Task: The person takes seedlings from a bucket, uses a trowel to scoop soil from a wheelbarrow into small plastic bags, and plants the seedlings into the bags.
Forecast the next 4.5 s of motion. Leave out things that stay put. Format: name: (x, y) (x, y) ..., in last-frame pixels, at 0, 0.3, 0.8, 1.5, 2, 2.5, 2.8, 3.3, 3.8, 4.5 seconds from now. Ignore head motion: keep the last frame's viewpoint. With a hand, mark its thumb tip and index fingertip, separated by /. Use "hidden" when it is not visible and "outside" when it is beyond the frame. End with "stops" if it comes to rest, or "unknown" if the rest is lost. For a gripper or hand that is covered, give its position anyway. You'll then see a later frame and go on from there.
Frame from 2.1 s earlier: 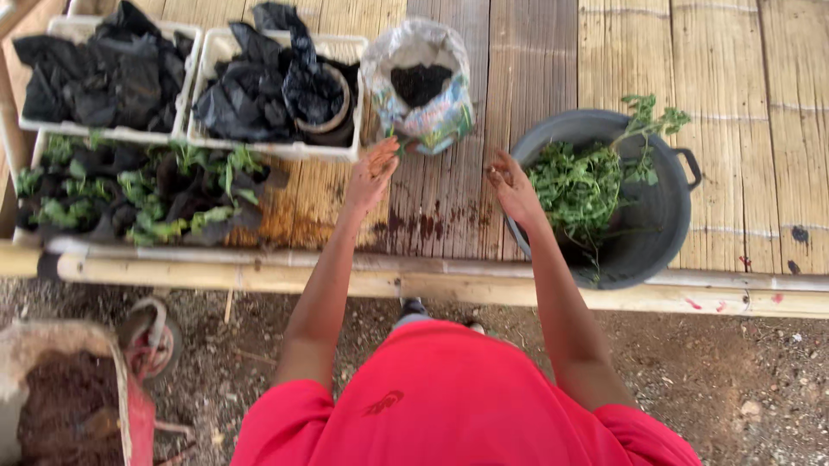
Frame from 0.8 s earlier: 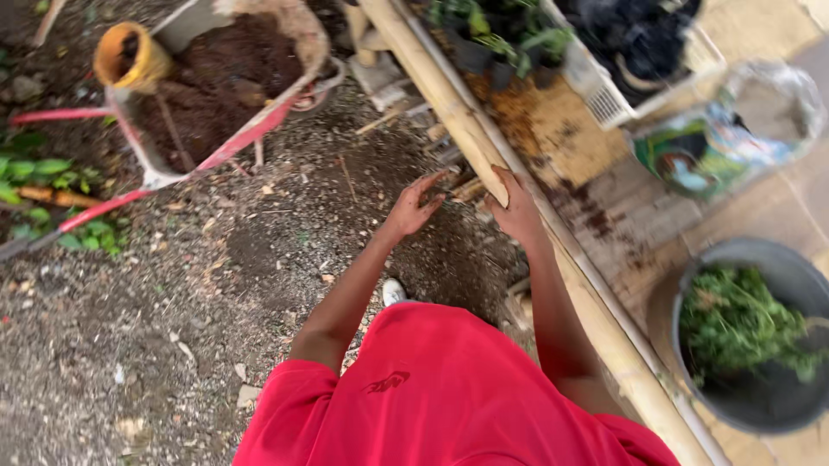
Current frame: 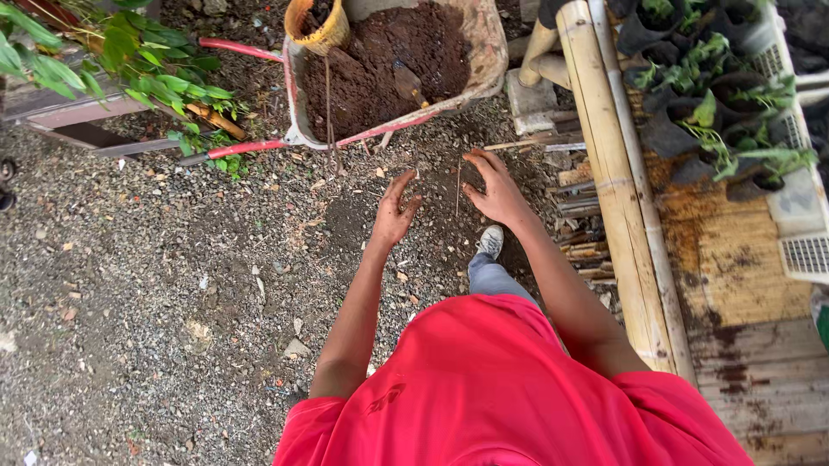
left hand: (425, 196)/(417, 171) (421, 129)/(410, 100) (449, 56)/(451, 20) (579, 84)/(611, 63) (628, 75)/(660, 59) (664, 48)/(685, 38) (698, 18)/(711, 8) (697, 22)/(703, 7) (682, 32)/(682, 29) (688, 33)/(690, 31)
right hand: (466, 187)/(467, 156) (449, 130)/(448, 95) (477, 64)/(490, 24) (600, 114)/(644, 107) (649, 121)/(693, 108) (693, 95)/(712, 93) (700, 46)/(719, 41) (703, 33)/(715, 38) (698, 38)/(716, 31) (689, 49)/(693, 50)

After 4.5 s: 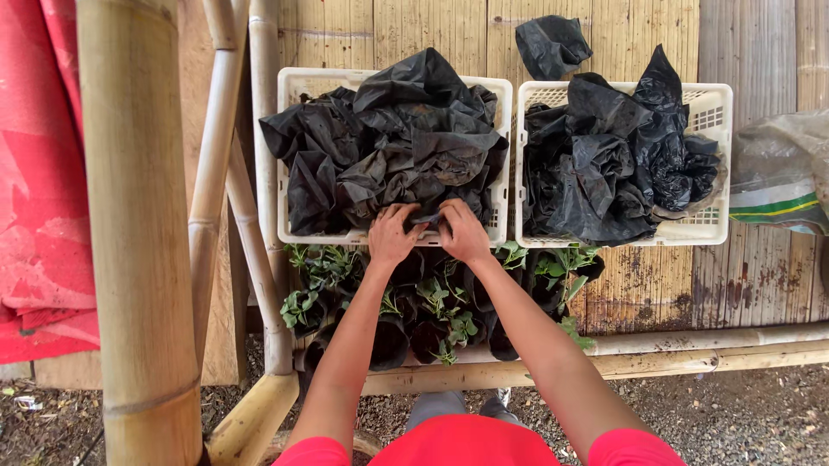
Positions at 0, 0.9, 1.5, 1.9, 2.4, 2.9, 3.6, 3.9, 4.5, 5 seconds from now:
small black plastic planting bag: (425, 216) (518, 300) (635, 349) (663, 344) (671, 369) (697, 350) (684, 351) (689, 346) (675, 347) (682, 348)
left hand: (424, 223)/(415, 209) (475, 267)/(487, 244) (596, 297)/(611, 288) (616, 301)/(626, 293) (633, 308)/(647, 305) (661, 297)/(655, 303) (656, 300)/(650, 312) (628, 308)/(638, 296) stops
right hand: (442, 222)/(443, 215) (570, 314)/(559, 302) (677, 377)/(668, 350) (706, 356)/(711, 334) (711, 390)/(714, 379) (754, 378)/(752, 364) (737, 373)/(736, 364) (742, 363)/(746, 354) (727, 362)/(741, 355) (717, 387)/(725, 380)

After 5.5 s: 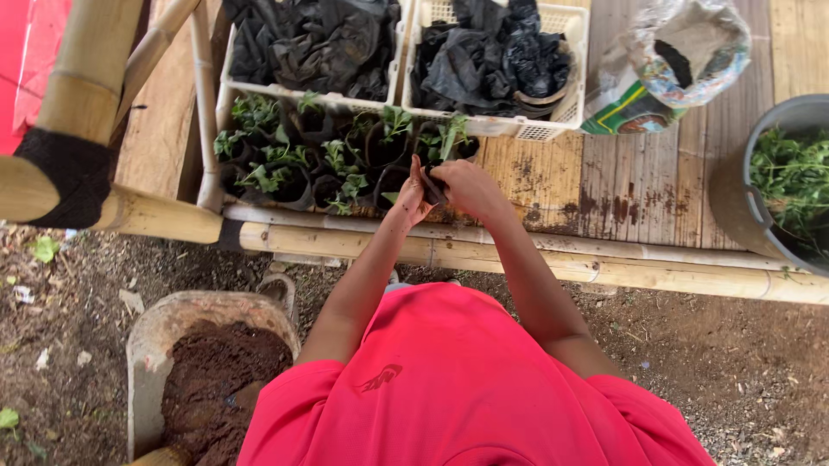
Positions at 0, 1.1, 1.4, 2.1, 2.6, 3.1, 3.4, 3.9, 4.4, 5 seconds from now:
small black plastic planting bag: (433, 188) (378, 187) (366, 183) (371, 197) (365, 201) (360, 204) (364, 206) (362, 203) (362, 207) (368, 206)
left hand: (411, 156)/(436, 171) (383, 162)/(397, 181) (369, 162)/(388, 169) (376, 183)/(392, 186) (362, 179)/(382, 191) (360, 185)/(383, 196) (363, 189)/(381, 192) (357, 183)/(377, 199) (363, 185)/(378, 198) (365, 184)/(386, 196)
right hand: (445, 187)/(436, 178) (383, 192)/(380, 192) (377, 187)/(380, 184) (383, 204)/(381, 204) (380, 207)/(379, 206) (375, 211)/(374, 213) (376, 212)/(375, 212) (380, 213)/(375, 212) (378, 214)/(374, 215) (385, 217)/(382, 217)

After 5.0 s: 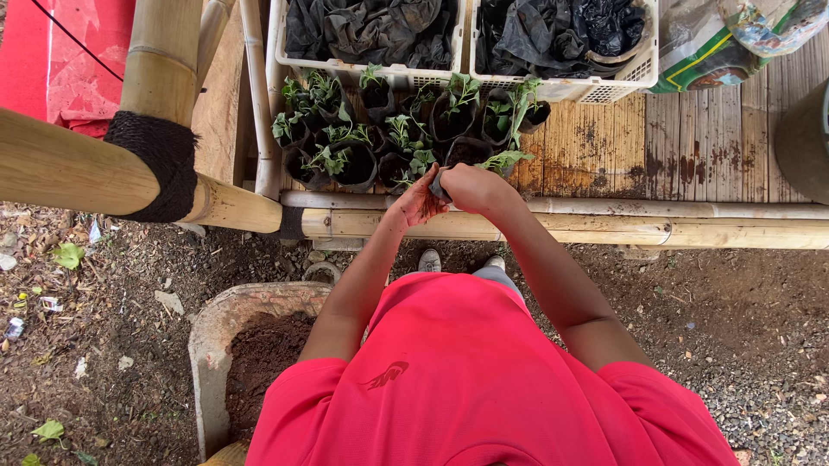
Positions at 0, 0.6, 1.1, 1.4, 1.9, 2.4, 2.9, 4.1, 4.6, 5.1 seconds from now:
small black plastic planting bag: (439, 186) (439, 189) (443, 179) (441, 184) (438, 186) (436, 187) (461, 192) (512, 270) (505, 262) (486, 234)
left hand: (431, 163)/(451, 175) (434, 161)/(457, 168) (434, 155)/(454, 166) (437, 157)/(457, 170) (434, 158)/(452, 175) (432, 160)/(452, 174) (455, 167)/(479, 176) (509, 241)/(525, 249) (499, 233)/(516, 239) (484, 206)/(500, 214)
right hand: (464, 197)/(459, 197) (462, 201)/(457, 200) (463, 200)/(458, 200) (463, 198)/(458, 198) (464, 198)/(462, 199) (464, 202)/(461, 201) (484, 211)/(478, 210) (536, 289)/(528, 288) (533, 284)/(527, 282) (508, 253)/(505, 252)

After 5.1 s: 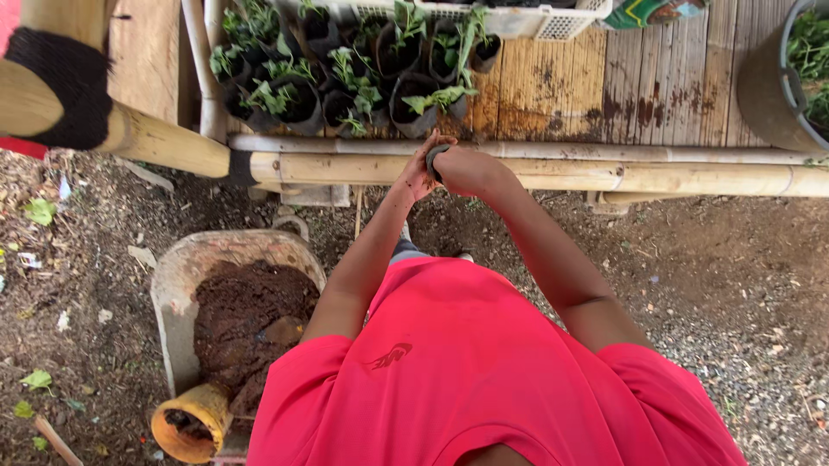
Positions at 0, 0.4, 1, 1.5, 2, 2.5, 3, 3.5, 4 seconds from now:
small black plastic planting bag: (435, 162) (413, 133) (424, 109) (434, 98) (434, 93) (439, 84) (437, 77) (430, 60) (449, 46)
left hand: (433, 132)/(452, 143) (411, 107)/(427, 119) (424, 83)/(432, 115) (427, 82)/(440, 103) (431, 81)/(441, 98) (464, 105)/(453, 51) (461, 99)/(441, 49) (447, 86)/(428, 47) (482, 79)/(430, 25)
right hand: (456, 180)/(453, 178) (437, 141)/(431, 141) (444, 105)/(437, 106) (454, 98)/(446, 93) (461, 94)/(458, 93) (458, 89)/(457, 90) (462, 83)/(457, 77) (439, 40)/(436, 15) (464, 34)/(477, 35)

